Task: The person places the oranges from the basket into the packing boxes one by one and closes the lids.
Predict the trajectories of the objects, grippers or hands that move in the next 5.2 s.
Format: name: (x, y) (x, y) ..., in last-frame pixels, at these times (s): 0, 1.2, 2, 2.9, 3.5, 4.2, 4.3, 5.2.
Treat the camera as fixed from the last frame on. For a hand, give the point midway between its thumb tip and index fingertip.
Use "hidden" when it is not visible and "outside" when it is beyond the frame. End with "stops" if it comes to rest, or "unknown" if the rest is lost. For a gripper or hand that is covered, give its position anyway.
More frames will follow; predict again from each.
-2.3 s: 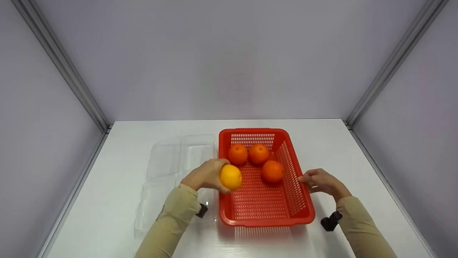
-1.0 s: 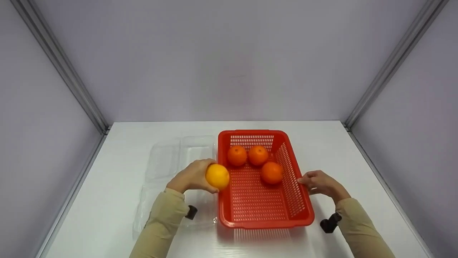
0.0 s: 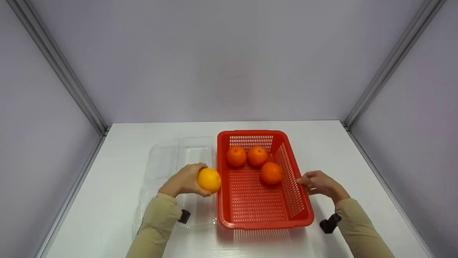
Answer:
yellow-orange orange: (208, 180) (202, 189) stops
left hand: (211, 181) (205, 190) (206, 191) (206, 191) (204, 193) (205, 192) (206, 189) (206, 183)

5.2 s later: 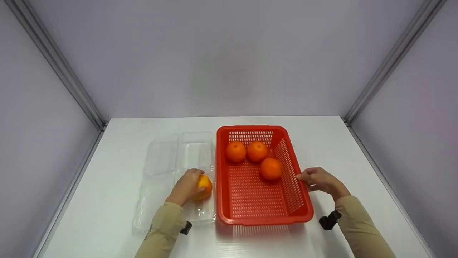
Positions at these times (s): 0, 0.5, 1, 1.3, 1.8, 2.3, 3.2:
left hand: (206, 178) (207, 176) (212, 173) (216, 171) (221, 166) (229, 164) (242, 163)

